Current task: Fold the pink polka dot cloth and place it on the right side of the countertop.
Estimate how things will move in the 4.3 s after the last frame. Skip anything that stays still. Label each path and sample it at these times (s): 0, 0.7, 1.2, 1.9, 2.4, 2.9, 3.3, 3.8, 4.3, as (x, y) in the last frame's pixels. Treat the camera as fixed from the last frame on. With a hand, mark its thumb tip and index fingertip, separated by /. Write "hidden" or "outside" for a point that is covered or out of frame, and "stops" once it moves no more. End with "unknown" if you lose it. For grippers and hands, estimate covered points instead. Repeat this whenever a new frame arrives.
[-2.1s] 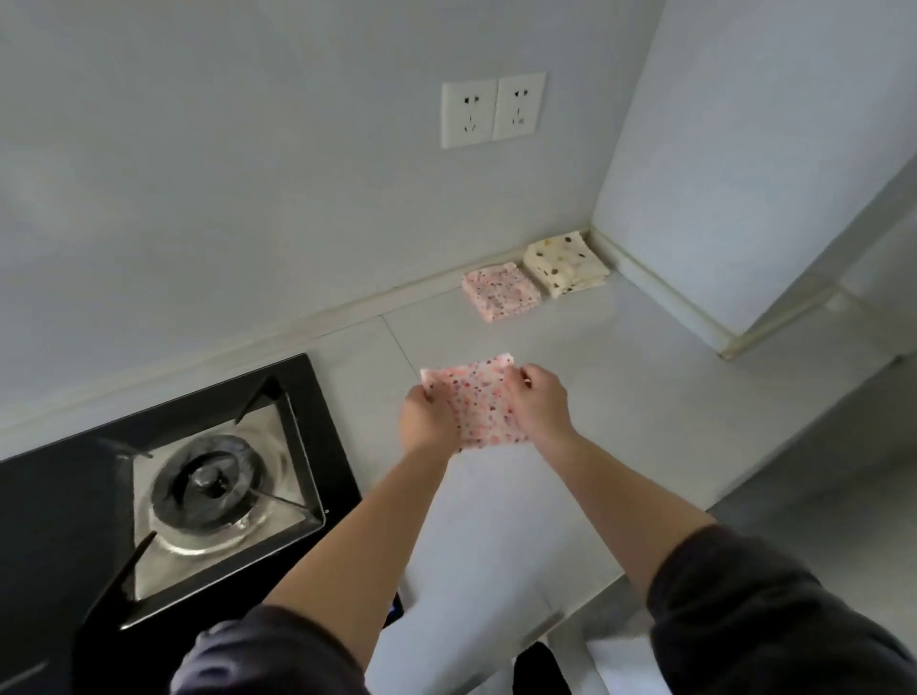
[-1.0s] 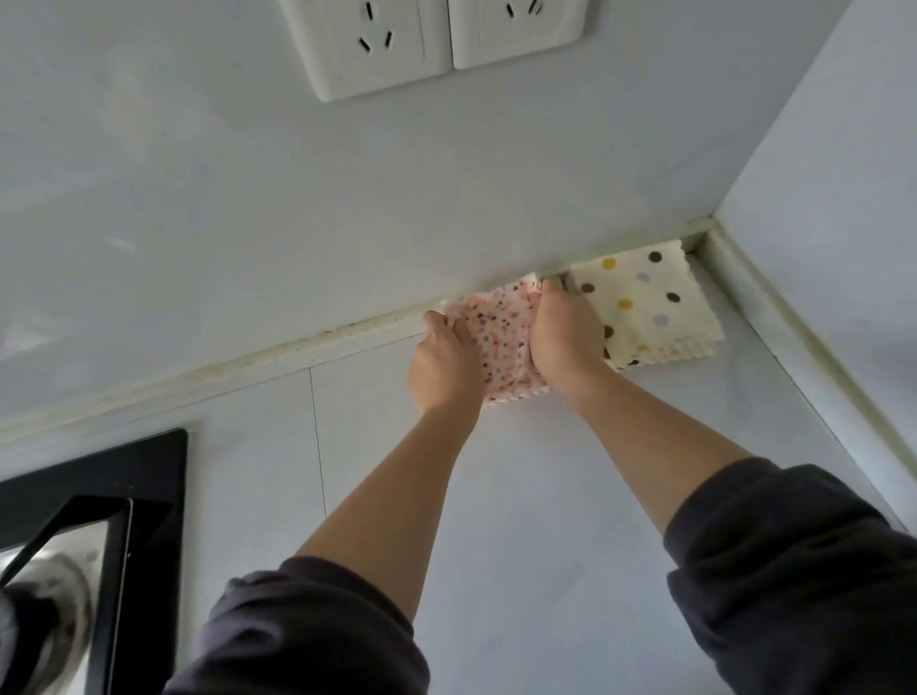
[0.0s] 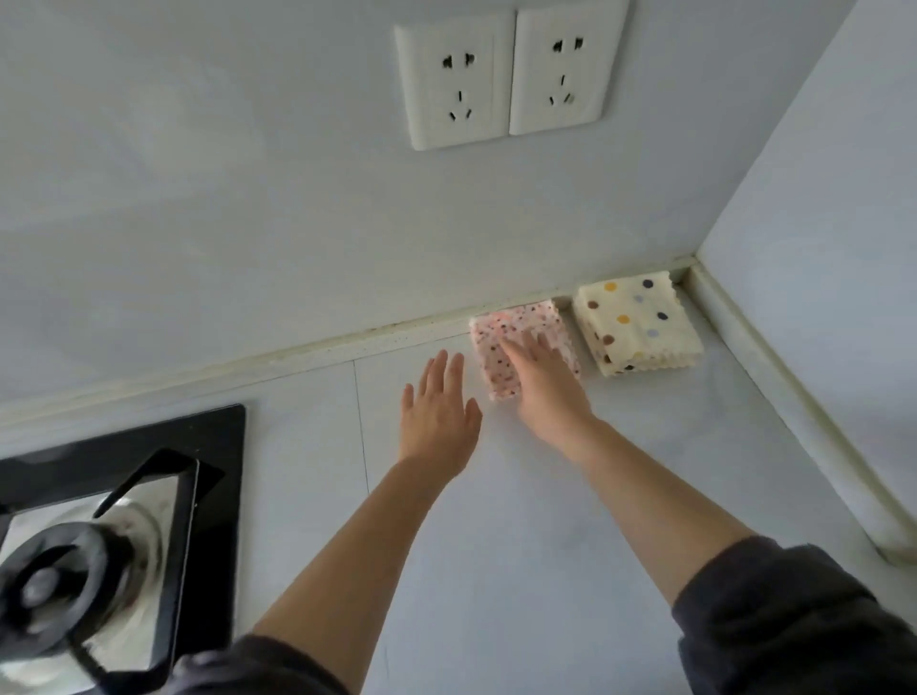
pink polka dot cloth: (521, 341) outside hidden hidden hidden hidden hidden hidden hidden
left hand: (468, 397)/(454, 351) outside outside outside outside outside outside outside outside
right hand: (517, 383)/(502, 326) outside outside outside outside outside outside outside outside

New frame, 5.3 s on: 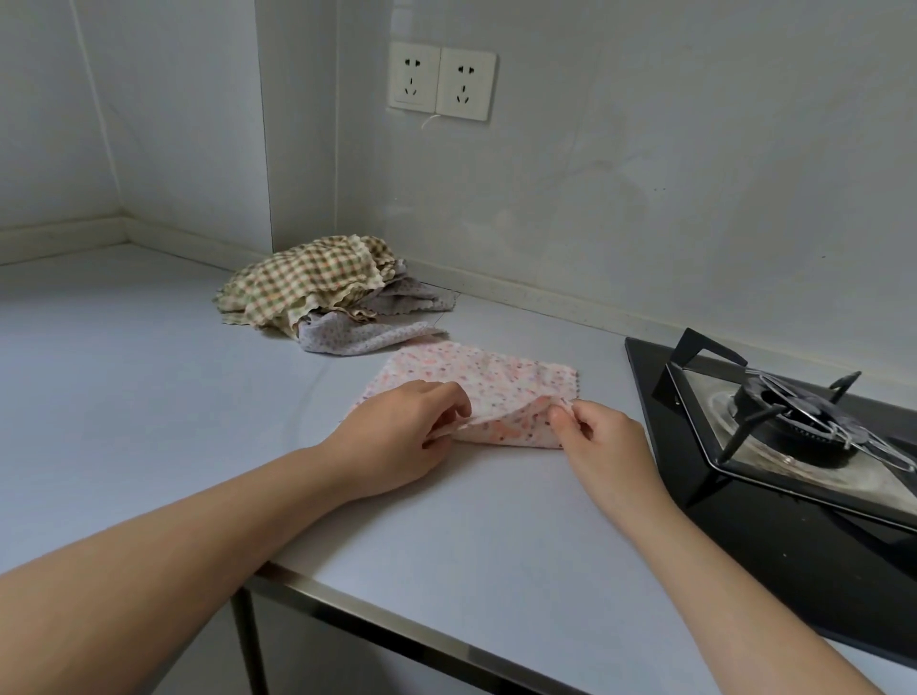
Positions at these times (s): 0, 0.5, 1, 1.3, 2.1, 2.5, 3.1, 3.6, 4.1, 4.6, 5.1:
pink polka dot cloth: (484, 394) (497, 389) (493, 443) (499, 435) (495, 440) (494, 436) (501, 441) (514, 453) (503, 434) (500, 429) (483, 444)
left hand: (448, 431)/(465, 408) (399, 373)/(403, 377) (397, 386)/(388, 416) (391, 381)/(381, 407) (411, 393)/(417, 363) (496, 451)/(482, 403) (482, 424)/(456, 400) (481, 464)/(474, 453) (408, 393)/(434, 380) (466, 371)/(439, 411) (441, 421)/(448, 362)
right hand: (554, 412)/(584, 443) (596, 404)/(586, 417) (600, 426)/(612, 452) (605, 399)/(607, 425) (590, 392)/(592, 367) (510, 437)/(501, 396) (556, 413)/(543, 401) (576, 456)/(520, 403) (524, 455)/(481, 430) (546, 395)/(533, 416) (538, 425)/(550, 397)

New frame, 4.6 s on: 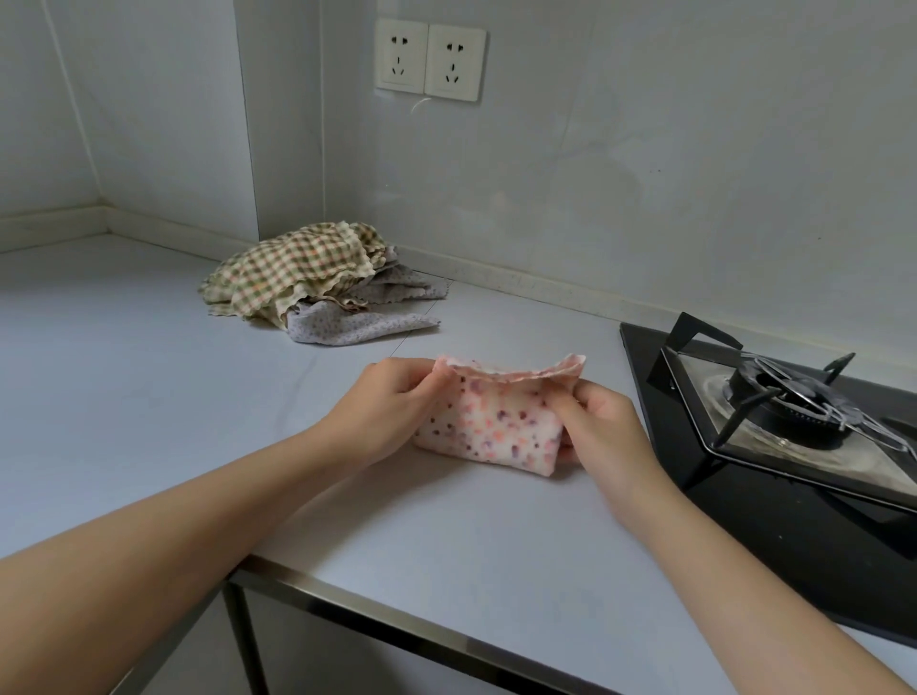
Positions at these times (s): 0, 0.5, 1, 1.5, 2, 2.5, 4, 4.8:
pink polka dot cloth: (494, 417) (477, 432) (487, 419) (494, 394) (495, 418) (488, 416) (513, 430) (513, 415)
left hand: (459, 359)/(433, 399) (434, 410)/(441, 350) (473, 406)/(460, 414) (470, 374)/(467, 314) (491, 388)/(484, 378) (478, 380)/(485, 375) (493, 381)/(479, 378) (472, 366)/(468, 368)
right hand: (541, 382)/(528, 403) (533, 412)/(544, 383) (513, 446)/(510, 372) (531, 392)/(543, 403) (526, 399)/(535, 354) (530, 410)/(540, 411) (564, 367)/(553, 348) (578, 359)/(565, 385)

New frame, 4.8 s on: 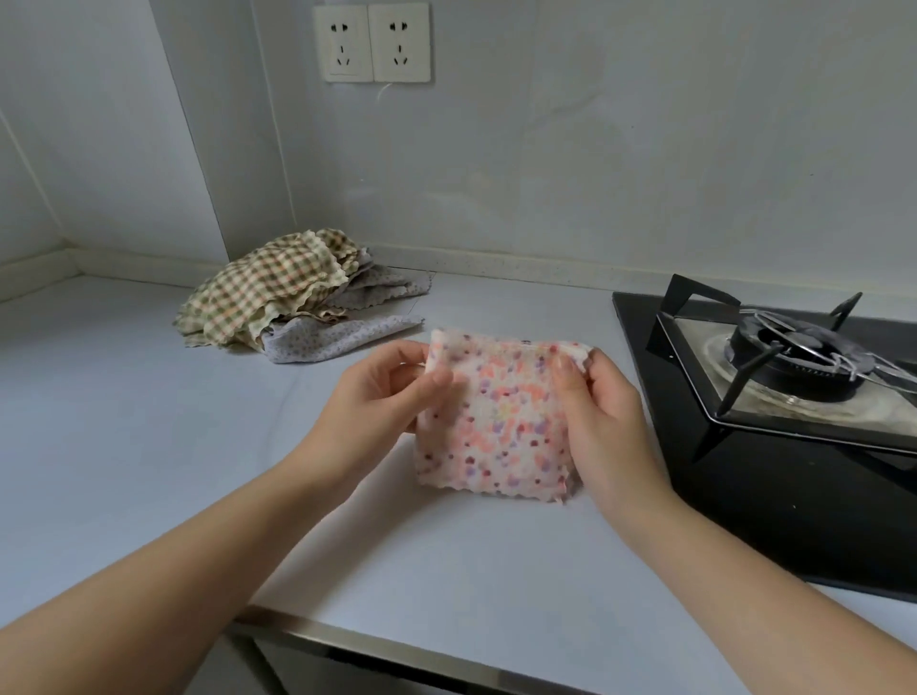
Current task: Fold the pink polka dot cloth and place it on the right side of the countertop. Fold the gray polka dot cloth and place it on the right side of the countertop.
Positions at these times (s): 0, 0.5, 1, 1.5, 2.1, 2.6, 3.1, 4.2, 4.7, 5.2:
pink polka dot cloth: (499, 417) (493, 428) (782, 108) hidden hidden hidden outside outside outside outside
left hand: (447, 373)/(445, 375) (438, 392)/(425, 359) (607, 131)/(640, 52) unknown
right hand: (559, 350)/(551, 376) (544, 358)/(534, 394) outside/(797, 81) unknown

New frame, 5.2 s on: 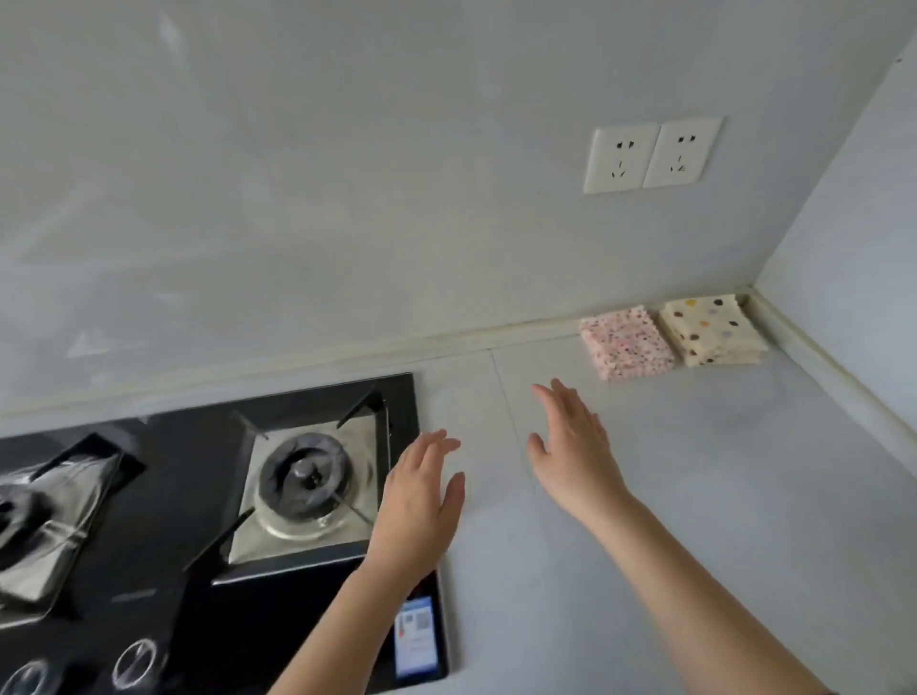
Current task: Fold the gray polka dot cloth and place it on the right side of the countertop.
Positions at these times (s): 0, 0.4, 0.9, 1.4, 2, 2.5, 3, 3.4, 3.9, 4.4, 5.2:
left hand: (459, 471)/(461, 440) outside outside outside outside outside outside outside outside outside outside
right hand: (536, 431)/(537, 381) outside/(34, 605) outside outside outside outside outside outside outside outside outside

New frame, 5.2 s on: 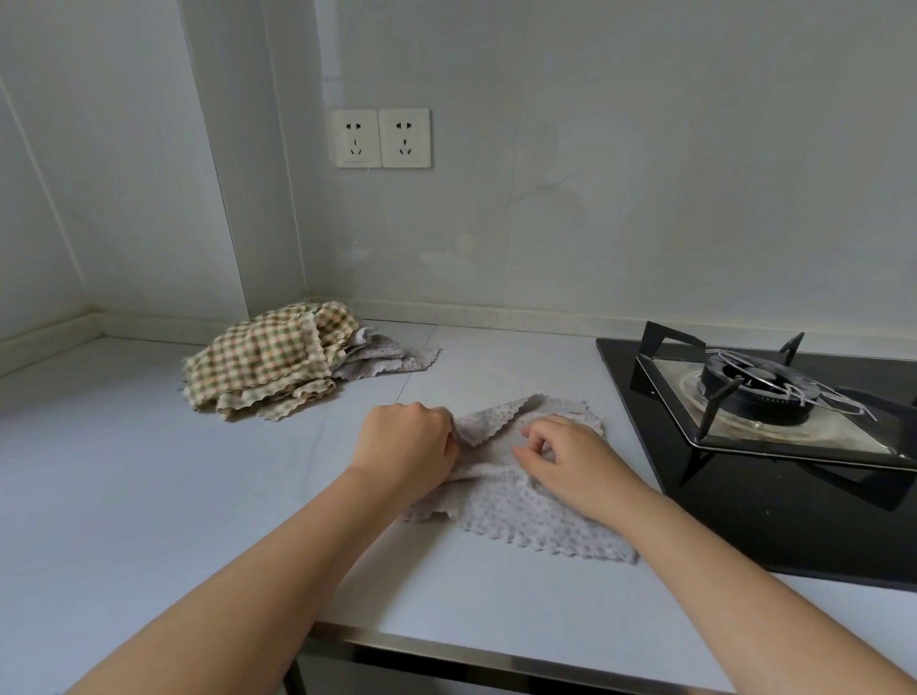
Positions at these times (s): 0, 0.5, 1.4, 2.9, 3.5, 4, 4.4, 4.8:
gray polka dot cloth: (494, 480) (487, 476) (500, 445) (495, 442) (494, 448) (496, 449) (493, 460) (485, 449)
left hand: (453, 417)/(443, 416) (458, 434)/(467, 418) (488, 478)/(475, 455) (402, 402)/(381, 426) (391, 394)/(387, 409) (437, 408)/(435, 399) (477, 457)/(466, 453) (474, 437)/(466, 454)
right hand: (511, 449)/(530, 464) (500, 480)/(492, 433) (515, 450)/(516, 412) (582, 398)/(608, 428) (584, 406)/(582, 410) (558, 409)/(550, 406) (546, 431)/(520, 412) (519, 473)/(482, 430)

